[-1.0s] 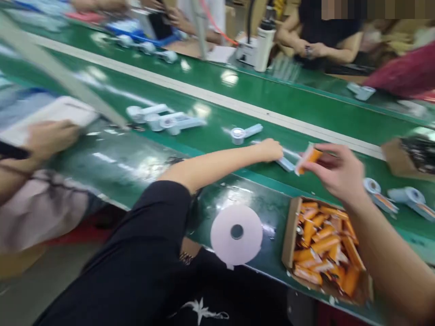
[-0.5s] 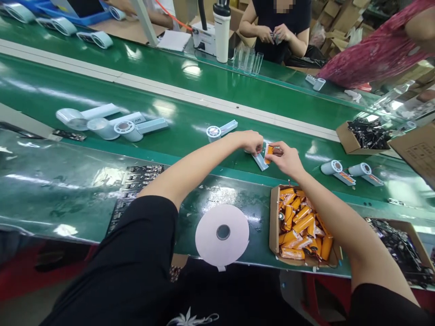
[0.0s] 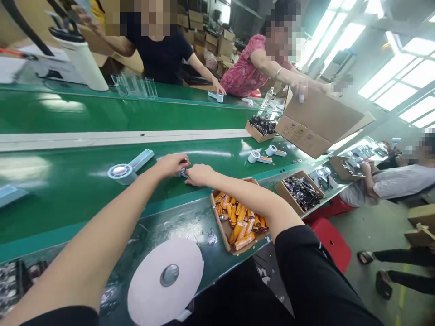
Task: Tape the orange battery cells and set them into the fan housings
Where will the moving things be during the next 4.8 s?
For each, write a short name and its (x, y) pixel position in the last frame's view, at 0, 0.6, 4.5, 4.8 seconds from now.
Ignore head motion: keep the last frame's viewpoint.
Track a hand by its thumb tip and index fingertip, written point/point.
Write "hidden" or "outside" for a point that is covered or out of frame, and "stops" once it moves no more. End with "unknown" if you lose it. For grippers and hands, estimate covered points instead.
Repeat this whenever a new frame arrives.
white tape roll: (167, 279) (172, 266) (176, 229) (176, 229)
light blue fan housing: (184, 171) (201, 196) stops
orange battery cell: (188, 177) (213, 198) stops
left hand: (185, 163)/(185, 167) (168, 301)/(181, 268) (211, 307)/(209, 298) (199, 191)/(198, 177)

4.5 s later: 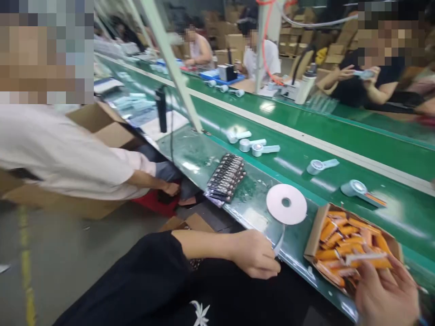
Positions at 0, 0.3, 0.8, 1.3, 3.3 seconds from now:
white tape roll: (286, 204) (286, 204) (286, 204) (286, 204) (279, 190)
light blue fan housing: (321, 166) (321, 166) (335, 175) (330, 176) (349, 191)
orange battery cell: hidden (366, 260) (423, 257) (332, 178) (356, 200)
left hand: (275, 272)/(276, 267) (323, 197)/(328, 187) (310, 176)/(314, 178) (322, 175)/(323, 176) (276, 220)/(281, 197)

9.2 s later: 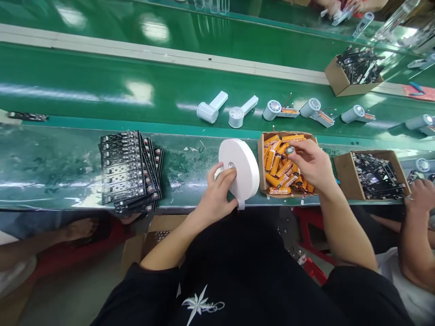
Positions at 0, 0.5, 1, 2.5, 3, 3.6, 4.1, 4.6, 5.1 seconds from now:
white tape roll: (239, 168) (243, 173) (250, 165) (219, 173) stops
light blue fan housing: (242, 111) (242, 111) (242, 111) (266, 114) (274, 117) (284, 120) (287, 124) (291, 122) (297, 123)
orange battery cell: (292, 151) (294, 177) (290, 177) (360, 158) (332, 123) (310, 96) (307, 105) (304, 114) (302, 122)
left hand: (234, 191)/(242, 174) (226, 187)/(246, 179) (232, 178)/(254, 174) (268, 112)/(259, 111) unknown
right hand: (285, 156)/(284, 145) (271, 184)/(287, 170) (281, 182)/(278, 164) (335, 169)/(367, 147) unknown

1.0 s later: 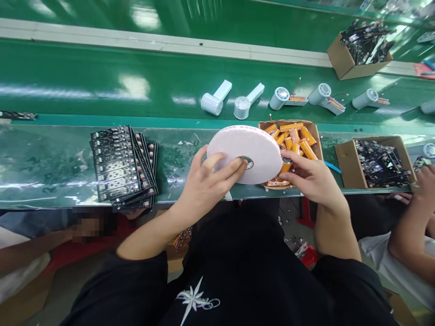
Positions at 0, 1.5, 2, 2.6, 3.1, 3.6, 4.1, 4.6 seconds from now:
white tape roll: (245, 156) (213, 165) stops
light blue fan housing: (247, 101) (264, 102) (273, 104) (283, 108) (286, 111) (290, 109) (296, 110) (306, 102)
orange battery cell: (285, 167) (364, 142) (333, 104) (310, 75) (306, 88) (304, 98) (302, 109) (307, 104)
left hand: (228, 171)/(250, 165) (265, 99)/(256, 98) unknown
right hand: (278, 173)/(276, 154) (336, 157)/(372, 131) unknown

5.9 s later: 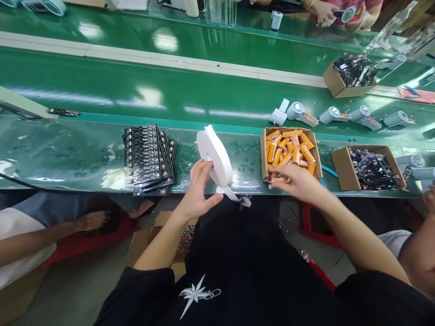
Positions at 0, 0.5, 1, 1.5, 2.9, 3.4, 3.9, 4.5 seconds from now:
white tape roll: (215, 157) (227, 168) (240, 168) (238, 173) (225, 152) stops
light blue fan housing: (279, 113) (279, 113) (279, 113) (279, 113) (279, 113) (276, 109) (274, 107) (272, 106)
orange battery cell: hidden hidden (274, 164) (285, 178) (322, 177) (341, 181) (316, 133) (281, 107)
left hand: (222, 193)/(213, 161) (229, 197)/(227, 172) (232, 193)/(239, 171) (223, 189)/(242, 178) (253, 147)/(256, 136) unknown
right hand: (270, 187)/(264, 178) (271, 171)/(278, 174) (276, 165)/(274, 160) (281, 175)/(287, 160) (320, 179)/(330, 170) (340, 183)/(342, 174) (308, 137)/(325, 121) (279, 111)/(277, 103)

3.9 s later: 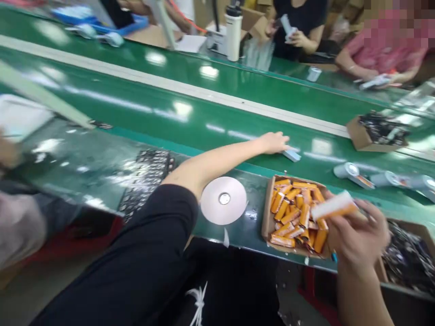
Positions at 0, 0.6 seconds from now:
orange battery cell: (334, 206) (297, 153)
left hand: (280, 153)/(282, 151) (289, 149)/(289, 148)
right hand: (324, 207)/(347, 195) (295, 156)/(294, 148)

